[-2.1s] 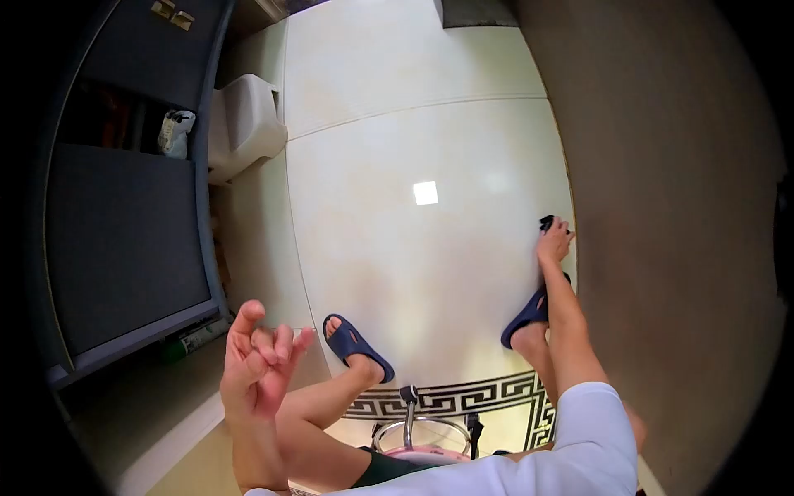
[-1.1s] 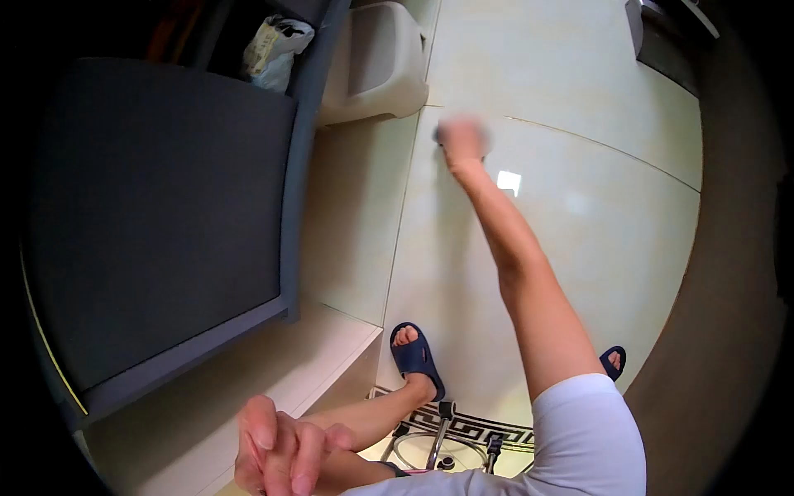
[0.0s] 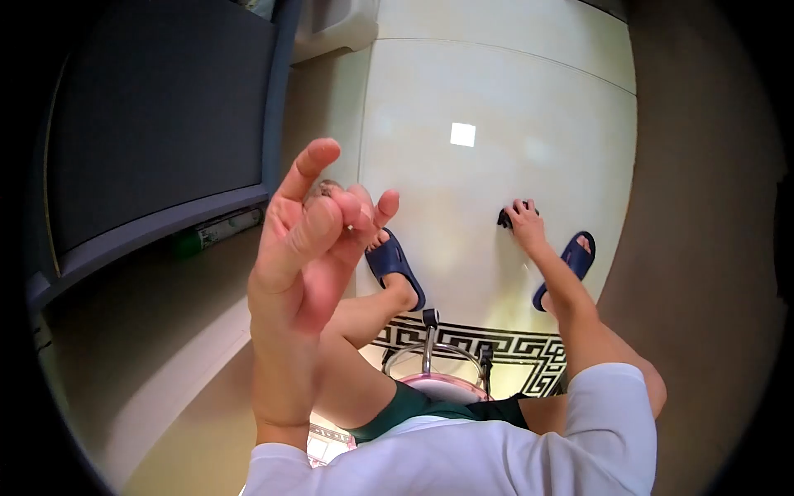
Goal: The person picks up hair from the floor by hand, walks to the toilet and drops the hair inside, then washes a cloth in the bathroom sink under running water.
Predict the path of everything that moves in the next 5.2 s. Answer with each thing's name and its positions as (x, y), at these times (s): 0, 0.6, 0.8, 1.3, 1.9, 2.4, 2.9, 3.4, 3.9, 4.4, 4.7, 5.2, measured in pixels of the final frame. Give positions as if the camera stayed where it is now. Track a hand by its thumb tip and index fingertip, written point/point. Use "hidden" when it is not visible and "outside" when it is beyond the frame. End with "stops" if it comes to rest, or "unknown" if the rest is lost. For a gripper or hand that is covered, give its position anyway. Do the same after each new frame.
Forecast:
pink and dark grey cloth: (511, 217) (502, 303) (507, 323) (556, 330) (602, 315) (582, 322) (637, 454) hidden hidden hidden hidden hidden
small clump of hair: (328, 188) (354, 259) (422, 263) (546, 269) (543, 222) hidden hidden hidden hidden hidden hidden hidden
left hand: (319, 207)/(344, 136) (336, 267)/(356, 181) (368, 291)/(380, 215) (545, 296)/(532, 231) (546, 227)/(525, 200) (496, 299)/(475, 284) (525, 454)/(504, 409) unknown
right hand: (514, 221)/(509, 212) (499, 311)/(504, 297) (502, 329)/(511, 318) (563, 322)/(552, 315) (616, 309)/(588, 292) (600, 306)/(572, 295) (663, 434)/(632, 423) unknown

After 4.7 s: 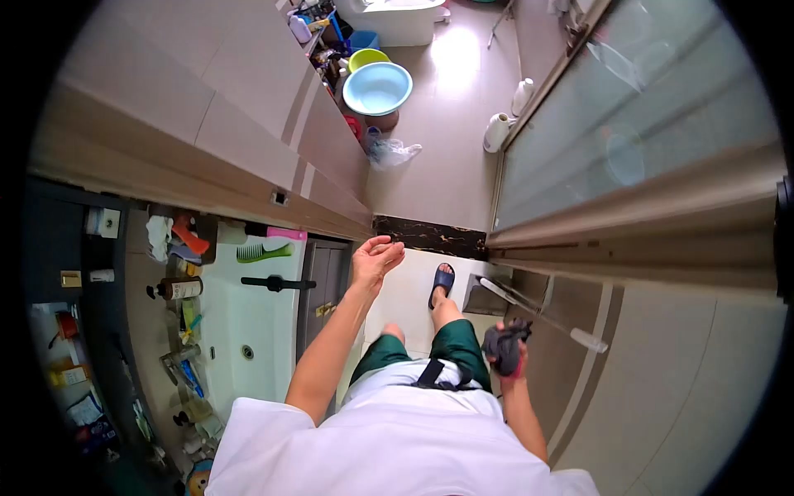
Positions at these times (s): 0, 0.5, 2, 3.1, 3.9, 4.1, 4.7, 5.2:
pink and dark grey cloth: (506, 346) (517, 154) outside outside outside outside outside (352, 89)
left hand: (399, 247)/(388, 239) (407, 127)/(404, 126) outside outside (485, 68)/(484, 75) (503, 64)/(502, 76) (534, 80)/(536, 90) (512, 151)/(511, 163)
right hand: (522, 341)/(511, 324) (532, 144)/(516, 136) outside outside outside outside outside/(372, 5) (327, 93)/(344, 119)

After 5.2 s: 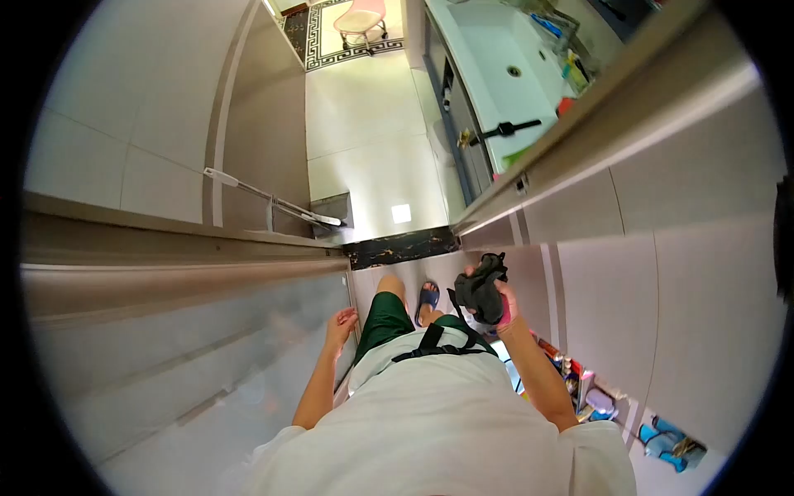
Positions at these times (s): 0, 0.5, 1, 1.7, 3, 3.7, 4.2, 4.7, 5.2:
pink and dark grey cloth: (483, 290) (444, 136) (498, 42) (530, 33) (516, 18) (520, 34) (520, 32) (519, 29) (517, 35)
left hand: (356, 316)/(354, 309) (331, 237)/(332, 235) (386, 72)/(388, 74) (474, 67)/(475, 70) (511, 15)/(518, 16) (524, 25)/(529, 33) (515, 19)/(513, 21) (522, 28)/(527, 39) (518, 38)/(523, 46)
right hand: (498, 279)/(479, 266) (460, 128)/(447, 123) (516, 41)/(509, 34) (545, 35)/(540, 34) (567, 19)/(574, 13) (533, 39)/(527, 43) (542, 43)/(536, 47) (507, 14)/(512, 19) (527, 32)/(526, 37)

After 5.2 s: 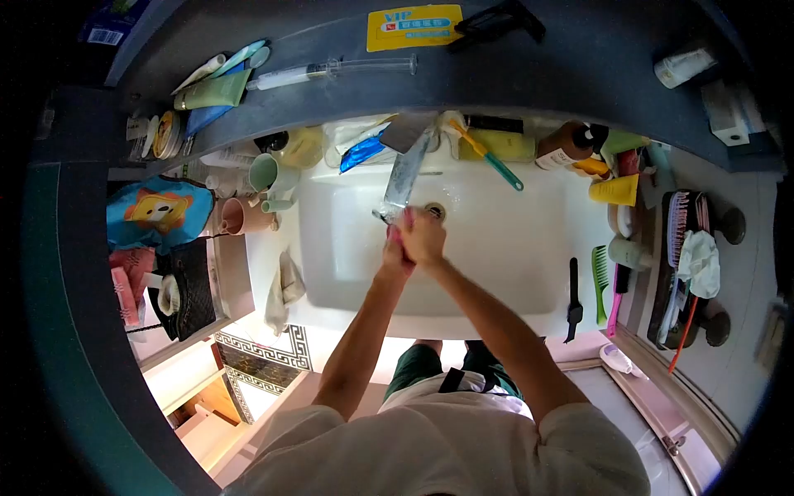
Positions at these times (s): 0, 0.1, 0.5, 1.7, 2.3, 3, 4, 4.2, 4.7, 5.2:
pink and dark grey cloth: (399, 229) (410, 225) (409, 224) (407, 229) (400, 227) (455, 221) (405, 219) (399, 213) (397, 232) (411, 226)
left hand: (396, 221)/(413, 215) (387, 224)/(389, 222) (368, 217)/(382, 208) (389, 219)/(403, 212) (388, 208)/(399, 203) (468, 223)/(458, 208) (358, 205)/(367, 202) (330, 216)/(341, 210) (372, 249)/(367, 248) (382, 205)/(395, 202)
right hand: (400, 216)/(408, 217) (423, 215)/(428, 210) (449, 245)/(451, 233) (411, 206)/(424, 206) (409, 230)/(419, 205) (439, 250)/(440, 240) (438, 212)/(438, 214) (440, 211)/(433, 209) (414, 210)/(414, 208) (434, 216)/(436, 211)

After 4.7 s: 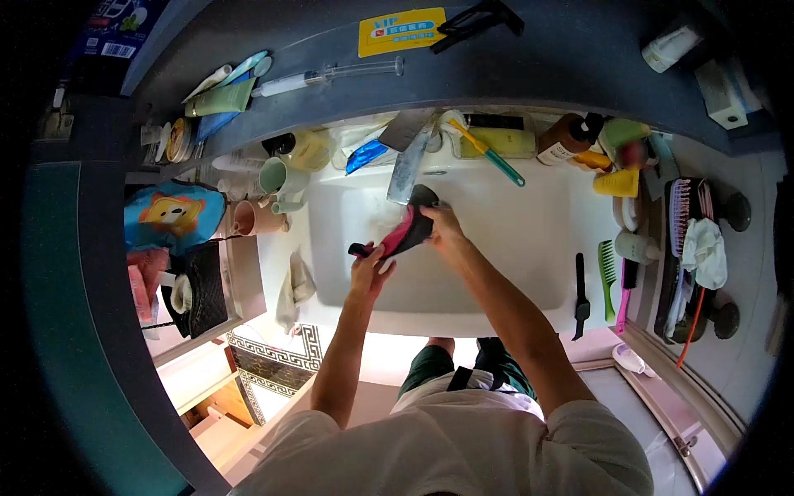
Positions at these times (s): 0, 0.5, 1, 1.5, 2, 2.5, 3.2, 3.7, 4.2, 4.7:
pink and dark grey cloth: (403, 229) (417, 224) (412, 239) (418, 233) (382, 260) (370, 271) (366, 260) (380, 253) (422, 281) (438, 260)
left hand: (378, 247)/(374, 246) (388, 204)/(401, 201) (393, 202)/(415, 204) (414, 209)/(415, 198) (362, 241)/(364, 230) (380, 257)/(374, 255) (368, 250)/(365, 252) (340, 243)/(374, 219) (435, 258)/(433, 254) (441, 226)/(440, 239)
right hand: (419, 208)/(419, 206) (438, 214)/(442, 208) (407, 214)/(401, 216) (399, 172)/(388, 136) (419, 240)/(397, 254) (361, 293)/(358, 275) (370, 281)/(375, 267) (387, 249)/(370, 251) (424, 282)/(405, 282) (426, 282)/(437, 278)

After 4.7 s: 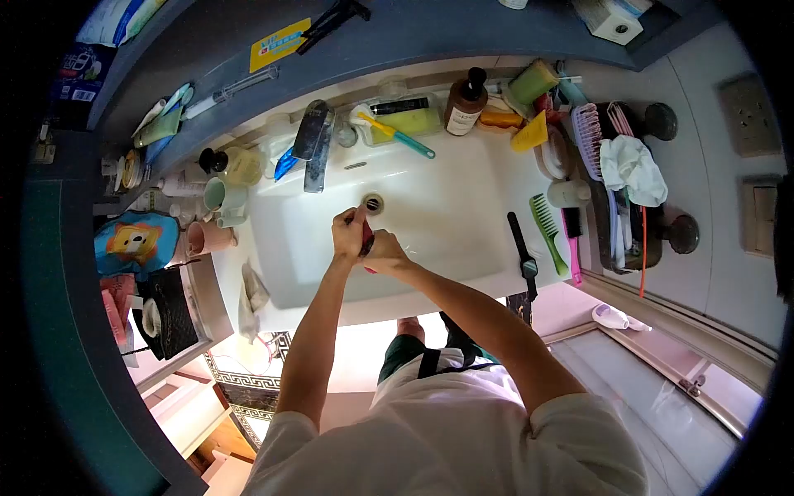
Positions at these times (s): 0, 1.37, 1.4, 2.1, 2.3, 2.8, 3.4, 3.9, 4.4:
pink and dark grey cloth: (366, 241) (445, 241) (446, 240) (445, 225) (437, 221) (434, 222) (434, 229) (418, 226) (385, 311)
left hand: (362, 209)/(365, 222) (289, 303)/(295, 293) (287, 305)/(293, 295) (283, 295)/(289, 286) (285, 285)/(291, 276) (300, 278)/(306, 272) (273, 264)/(284, 248) (368, 268)/(355, 250) (367, 334)/(381, 323)
right hand: (357, 263)/(369, 258) (443, 263)/(449, 234) (443, 263)/(450, 235) (438, 246)/(450, 221) (432, 246)/(444, 221) (427, 243)/(440, 223) (437, 242)/(442, 225) (423, 236)/(423, 220) (421, 302)/(424, 294)

